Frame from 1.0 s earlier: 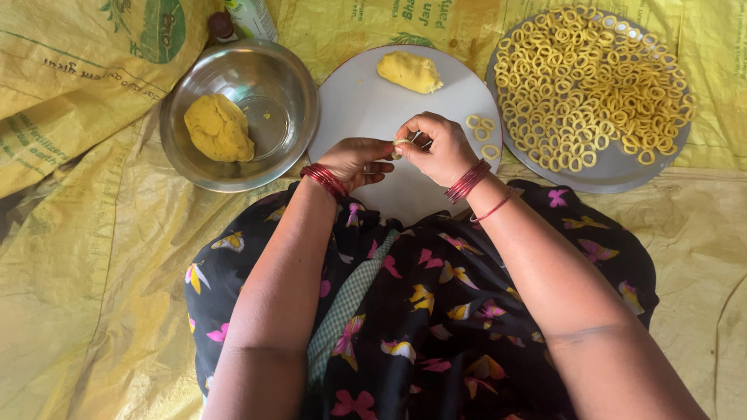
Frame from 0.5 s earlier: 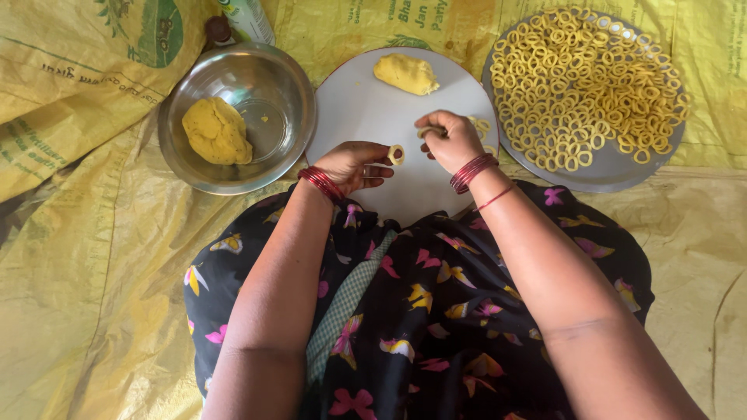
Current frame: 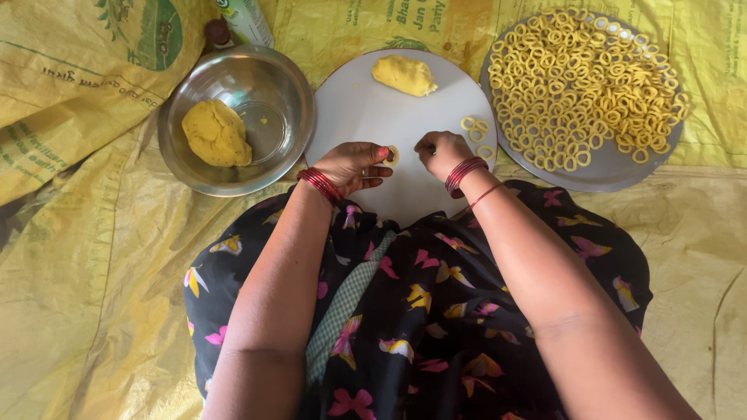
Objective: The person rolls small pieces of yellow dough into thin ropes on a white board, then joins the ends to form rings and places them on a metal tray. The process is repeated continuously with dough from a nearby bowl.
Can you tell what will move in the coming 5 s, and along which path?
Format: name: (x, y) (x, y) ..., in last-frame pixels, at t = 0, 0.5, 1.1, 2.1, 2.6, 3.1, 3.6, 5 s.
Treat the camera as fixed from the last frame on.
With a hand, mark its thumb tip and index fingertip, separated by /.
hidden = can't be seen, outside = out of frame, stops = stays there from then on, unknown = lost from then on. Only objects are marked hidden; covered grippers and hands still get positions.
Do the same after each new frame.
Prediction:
yellow dough ring: (391, 155) (387, 151) (385, 145) (390, 146) (420, 121) (491, 137) hidden (489, 142)
left hand: (384, 148)/(390, 156) (370, 133)/(388, 147) (377, 140)/(391, 143) (383, 137)/(393, 146) (374, 127)/(388, 138) (377, 134)/(385, 140) (385, 133)/(395, 136) (359, 111)/(371, 112)
right hand: (421, 151)/(417, 149) (424, 152)/(420, 152) (426, 153)/(421, 147) (403, 144)/(390, 125) (430, 117)/(427, 97) (483, 128)/(490, 114) (464, 136)/(468, 135) (369, 181)/(373, 151)

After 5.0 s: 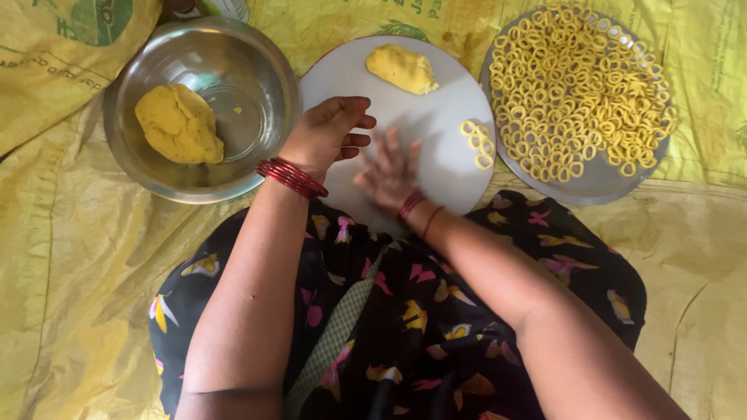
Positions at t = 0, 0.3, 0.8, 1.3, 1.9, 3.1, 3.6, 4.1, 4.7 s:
small yellow dough piece: hidden (427, 162) (429, 160) (431, 159) hidden (407, 146) (398, 139) (383, 137) (389, 139)
left hand: (358, 108)/(368, 107) (360, 104)/(369, 106) (359, 112)/(367, 113) (356, 109)/(365, 111) (352, 109)/(362, 109) (371, 143)/(367, 141) (385, 156)/(390, 153) (371, 136)/(373, 131) (372, 138)/(375, 135)
right hand: (353, 177)/(357, 143) (426, 123)/(443, 87) (346, 187)/(348, 152) (429, 122)/(447, 87) (368, 159)/(378, 121) (411, 132)/(408, 133) (417, 125)/(414, 116) (392, 146)/(392, 133) (392, 137)/(390, 130)

